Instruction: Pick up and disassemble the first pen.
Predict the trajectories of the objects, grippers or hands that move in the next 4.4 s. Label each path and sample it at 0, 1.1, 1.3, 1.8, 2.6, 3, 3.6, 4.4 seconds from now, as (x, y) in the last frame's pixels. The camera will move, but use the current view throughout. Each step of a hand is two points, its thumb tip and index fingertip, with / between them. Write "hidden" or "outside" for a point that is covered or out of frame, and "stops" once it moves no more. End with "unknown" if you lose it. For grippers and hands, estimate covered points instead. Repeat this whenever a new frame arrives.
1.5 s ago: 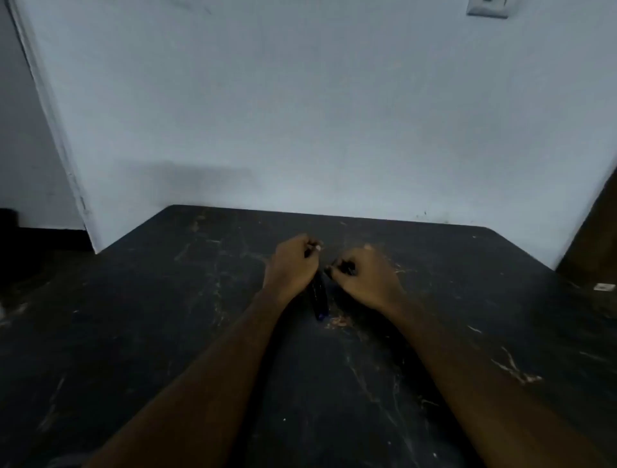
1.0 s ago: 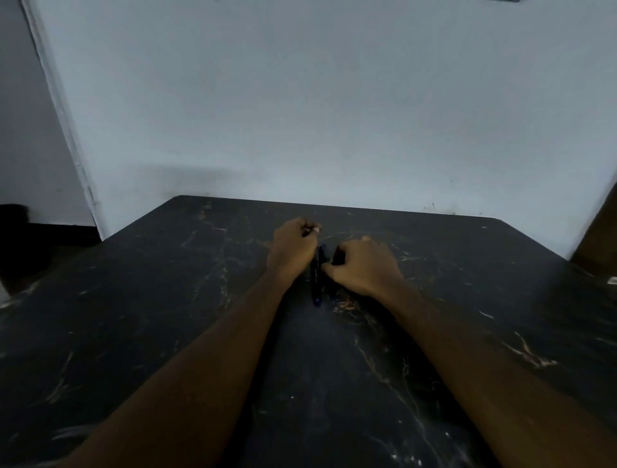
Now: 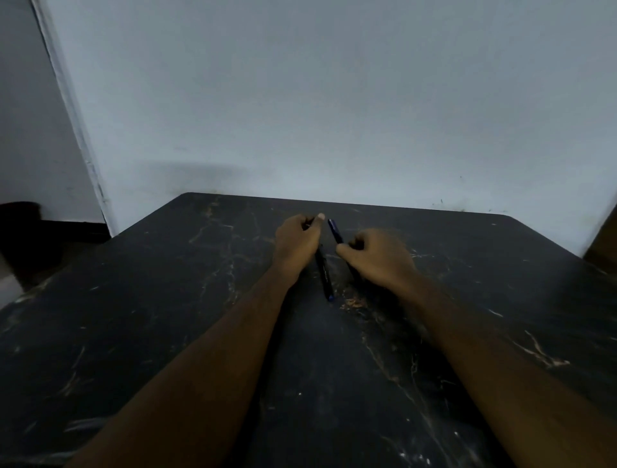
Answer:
black pen barrel: (344, 247) (353, 229) (350, 226) (359, 236) (371, 227) (366, 225) (356, 227) (360, 230)
black pen cap: (334, 228) (335, 215) (331, 213) (303, 209) (274, 223) (273, 246) stops
black pen grip section with blue tip: hidden hidden hidden (345, 225) (359, 216) (348, 214) (337, 213) (340, 218)
left hand: (320, 212)/(316, 237) (332, 213)/(338, 219) (329, 210)/(334, 218) (292, 201)/(302, 208) (279, 222)/(277, 222) (336, 208)/(336, 208) (330, 203)/(337, 204) (337, 205)/(333, 214)
right hand: (336, 244)/(352, 260) (349, 227)/(351, 242) (345, 222)/(344, 237) (346, 228)/(358, 245) (368, 227)/(368, 239) (363, 223)/(355, 221) (346, 223)/(351, 245) (351, 225)/(350, 241)

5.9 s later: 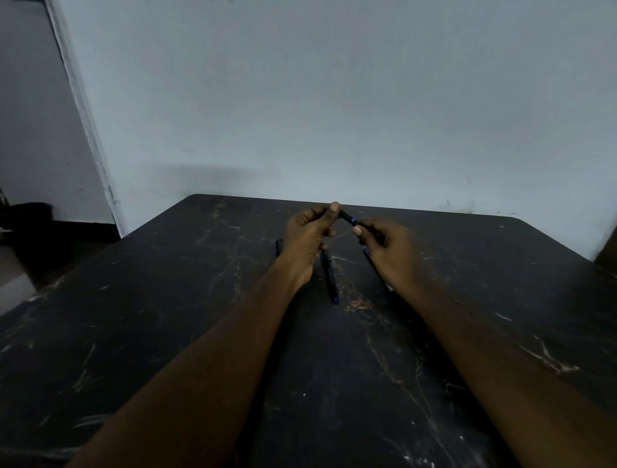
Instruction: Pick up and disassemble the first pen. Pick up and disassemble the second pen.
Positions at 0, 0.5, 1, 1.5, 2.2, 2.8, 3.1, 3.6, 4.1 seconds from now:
black pen barrel: (367, 230) (370, 231) (369, 234) (371, 237) (376, 236) (390, 232) (386, 234) (375, 238) (381, 243)
black pen grip section with blue tip: (343, 215) (344, 215) (329, 211) (311, 204) (285, 232) (284, 239) (284, 242) (283, 247) (283, 247)
blue ink refill: hidden hidden (347, 220) (339, 220) (349, 218) (367, 212) (362, 216) (350, 223) (332, 223)
left hand: (337, 206)/(340, 211) (339, 209)/(342, 210) (326, 198)/(329, 211) (307, 197)/(301, 204) (302, 236)/(288, 227) (282, 236)/(285, 232) (309, 213)/(308, 221) (339, 212)/(340, 223) (305, 199)/(310, 205)
right hand: (357, 226)/(355, 234) (358, 226)/(358, 234) (354, 232)/(358, 231) (356, 231)/(350, 221) (363, 231)/(357, 222) (379, 224)/(375, 218) (374, 226)/(369, 220) (361, 230)/(356, 224) (366, 245)/(369, 242)

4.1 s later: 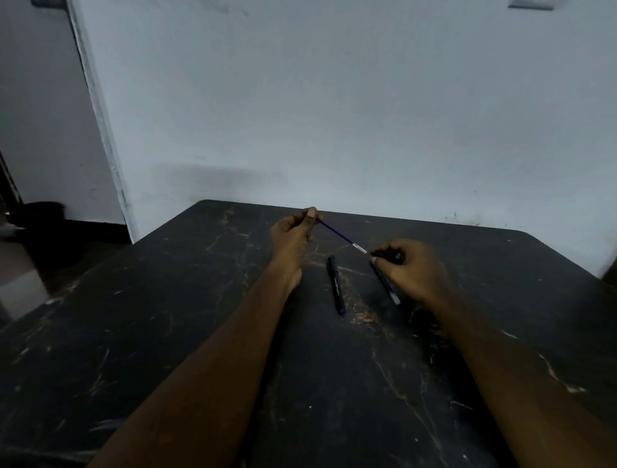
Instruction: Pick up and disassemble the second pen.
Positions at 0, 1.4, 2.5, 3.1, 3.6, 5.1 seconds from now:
black pen barrel: (388, 256) (430, 262) (393, 263) (391, 245) (392, 244) (384, 255)
blue ink refill: (339, 234) (412, 269) hidden hidden hidden hidden
blue ink refill: (387, 283) (387, 283) (379, 276) (371, 253) (352, 241) (337, 230)
left hand: (314, 211)/(318, 217) (350, 230)/(350, 229) (345, 227)/(345, 230) (344, 222)/(345, 238) (332, 215)/(336, 225) (319, 212)/(323, 218)
right hand: (373, 257)/(375, 254) (413, 267)/(428, 281) (378, 276)/(395, 281) (369, 246)/(384, 266) (370, 230)/(371, 249) (370, 255)/(369, 243)

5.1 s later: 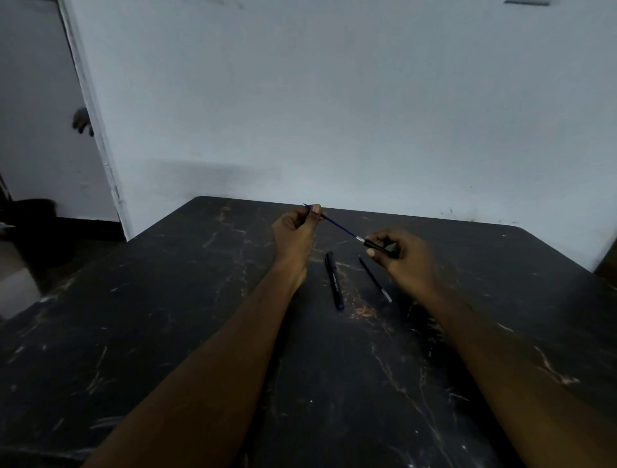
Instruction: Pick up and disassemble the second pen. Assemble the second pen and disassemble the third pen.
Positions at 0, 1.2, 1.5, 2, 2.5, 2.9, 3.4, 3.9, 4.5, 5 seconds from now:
black pen grip section with blue tip: (290, 255) (290, 255) (290, 255) (302, 238) (315, 220) (321, 214) (329, 220) (331, 221) (343, 225) (349, 229)
blue ink refill: (336, 225) (353, 228) (357, 227) (357, 226) (356, 227) (354, 231) (353, 236) (356, 235) (358, 234) hidden
left hand: (317, 207)/(321, 214) (336, 212)/(337, 219) (295, 229)/(290, 229) (307, 246)/(280, 240) (318, 207)/(317, 228) (321, 207)/(328, 213) (328, 209)/(334, 216) (326, 209)/(331, 213) (343, 218)/(346, 221) (349, 225)/(351, 229)
right hand: (368, 251)/(367, 238) (370, 239)/(367, 247) (373, 238)/(369, 245) (372, 238)/(370, 244) (370, 239)/(369, 240) (367, 244)/(369, 238) stops

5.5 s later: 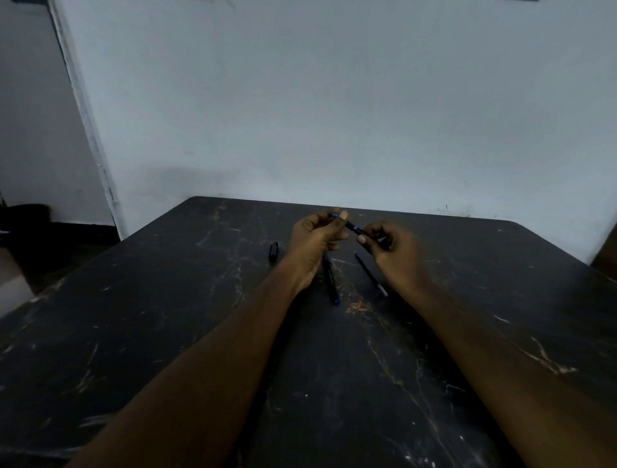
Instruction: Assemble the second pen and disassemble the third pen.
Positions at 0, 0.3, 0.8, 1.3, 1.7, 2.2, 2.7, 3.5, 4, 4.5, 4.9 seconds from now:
black pen cap: (273, 252) (273, 252) (273, 252) (273, 252) (273, 252) (273, 252) (273, 252) (273, 252) (273, 252) (287, 250) (298, 249)
left hand: (345, 216)/(345, 217) (340, 215)/(341, 223) (340, 211)/(339, 219) (342, 215)/(347, 214) (341, 215)/(343, 220) (342, 213)/(341, 223) (342, 212)/(346, 217) (339, 210)/(346, 216) (337, 209)/(347, 216) (290, 228)/(283, 226) (286, 241)/(288, 235)
right hand: (359, 236)/(360, 233) (360, 236)/(363, 233) (362, 235)/(364, 231) (363, 232)/(362, 234) (361, 234)/(361, 237) (359, 234)/(362, 232) (360, 234)/(362, 232) (356, 233)/(357, 232) (359, 230)/(354, 244) (358, 233)/(362, 234) (365, 233)/(367, 235)

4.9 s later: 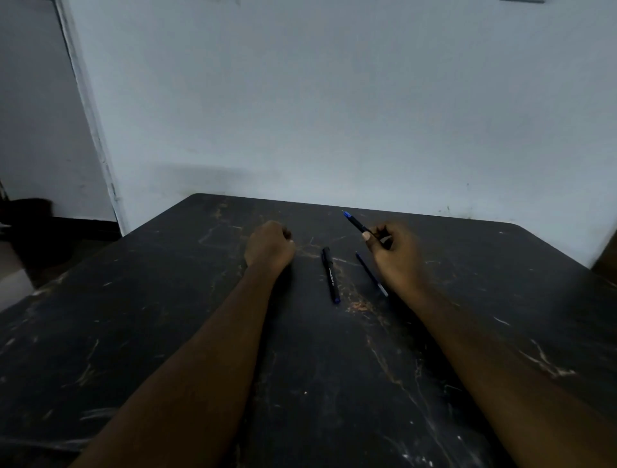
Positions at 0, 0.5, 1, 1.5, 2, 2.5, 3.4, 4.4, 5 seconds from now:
black pen barrel: (371, 235) (372, 235) (373, 234) (371, 236) (366, 241) (367, 240) (364, 242) (407, 226) (390, 265)
black pen cap: (299, 248) (313, 247) (301, 240) (298, 230) (322, 215) (325, 215) (338, 229) (393, 206) (376, 252)
black pen grip section with blue tip: (353, 220) (355, 220) (356, 219) (353, 220) (342, 230) (346, 228) hidden hidden hidden
left hand: (287, 239)/(289, 234) (329, 241)/(316, 250) (311, 243)/(312, 249) (305, 229)/(300, 243) (314, 208)/(316, 206) (316, 209)/(315, 208) (330, 217)/(333, 224) (332, 233)/(327, 228) (344, 250)/(328, 240)
right hand: (366, 233)/(368, 235) (368, 232)/(370, 235) (369, 231)/(372, 233) (367, 232)/(370, 236) (357, 242)/(360, 236) (360, 239)/(363, 237) (356, 237)/(353, 242) (399, 222)/(405, 231) (378, 258)/(388, 266)

